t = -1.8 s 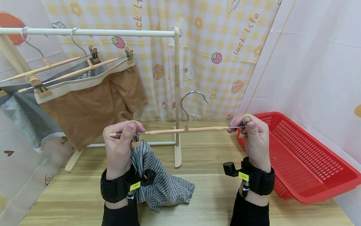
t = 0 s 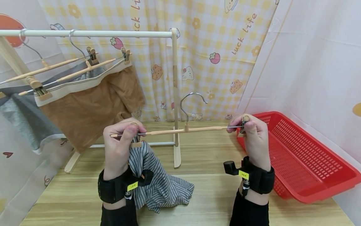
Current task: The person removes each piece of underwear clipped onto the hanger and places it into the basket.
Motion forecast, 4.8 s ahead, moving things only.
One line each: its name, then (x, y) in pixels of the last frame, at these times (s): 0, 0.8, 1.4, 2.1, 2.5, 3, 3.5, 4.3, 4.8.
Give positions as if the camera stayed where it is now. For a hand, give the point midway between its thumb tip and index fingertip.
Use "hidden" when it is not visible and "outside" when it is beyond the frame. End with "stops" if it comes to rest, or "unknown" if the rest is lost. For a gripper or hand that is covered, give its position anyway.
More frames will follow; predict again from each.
wooden clip hanger: (186, 130) (186, 130) (187, 131) (189, 132) (189, 131) (189, 130) (187, 130) (184, 130) (178, 130)
gray striped underwear: (157, 183) (156, 183) (157, 184) (158, 184) (163, 189) stops
left hand: (138, 129) (138, 130) (138, 131) (140, 134) (140, 133) (139, 131) (139, 129) (130, 127) (121, 127)
right hand: (237, 125) (237, 126) (238, 126) (240, 126) (240, 127) (240, 127) (238, 126) (237, 126) (229, 124)

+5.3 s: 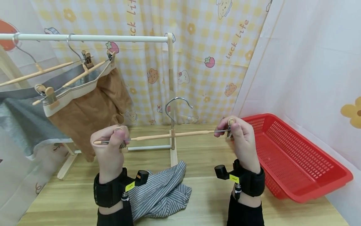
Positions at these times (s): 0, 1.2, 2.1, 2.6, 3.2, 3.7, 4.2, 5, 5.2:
gray striped underwear: (161, 192) (161, 192) (161, 192) (161, 192) (158, 194) (162, 191) (170, 173) (182, 161) (185, 160)
left hand: (122, 135) (115, 139) stops
right hand: (223, 127) (197, 122) (151, 157) (148, 167) (148, 175) (153, 177) (171, 157) (186, 140) (191, 138)

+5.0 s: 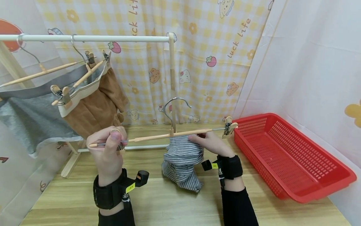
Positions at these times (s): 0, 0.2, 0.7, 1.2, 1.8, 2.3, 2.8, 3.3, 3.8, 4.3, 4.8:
gray striped underwear: (182, 161) (185, 159) (191, 156) (200, 142) (201, 138) (207, 121) (230, 112) (252, 112) (259, 117) (265, 119) (274, 123)
right hand: (187, 139) (192, 138) (202, 133) (214, 125) (216, 124) (222, 116) (247, 112) (267, 113) (279, 118) (280, 119) (283, 120)

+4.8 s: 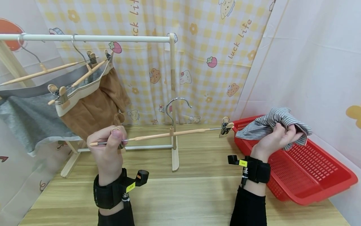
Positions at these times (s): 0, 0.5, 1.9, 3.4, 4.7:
wooden clip hanger: (171, 134) (172, 134) (171, 133) (181, 135) (182, 134)
gray striped underwear: (275, 124) (290, 130) (288, 162) stops
left hand: (120, 135) (120, 136) (119, 135) (143, 142) (141, 139)
right hand: (284, 122) (291, 124) (241, 114) (241, 121) (227, 127)

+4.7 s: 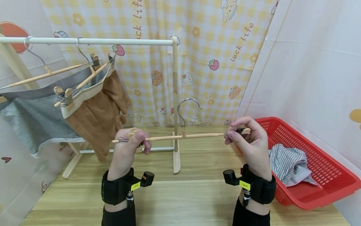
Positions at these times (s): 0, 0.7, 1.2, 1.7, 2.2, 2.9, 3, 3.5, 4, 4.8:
wooden clip hanger: (184, 136) (184, 135) (176, 128) (161, 121) (145, 115) (132, 106) (133, 105) (139, 98) (134, 93) (133, 93)
left hand: (144, 141) (144, 140) (135, 137) (114, 136) (101, 139) (96, 140) (99, 137) (109, 126) (102, 126) (94, 138)
right hand: (229, 130) (232, 121) (241, 115) (241, 117) (236, 120) (234, 121) stops

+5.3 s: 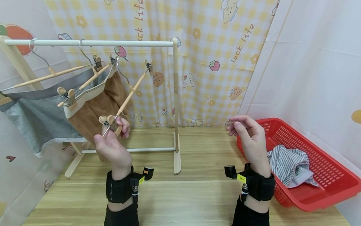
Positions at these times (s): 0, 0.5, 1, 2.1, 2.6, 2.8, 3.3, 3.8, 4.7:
wooden clip hanger: (133, 90) (131, 80) (127, 77) (132, 72) (156, 87) (165, 99) (138, 75) (128, 65) (135, 74)
left hand: (105, 127) (120, 113) (127, 110) (125, 107) (124, 110) (124, 111) (96, 106) (88, 101) (92, 110)

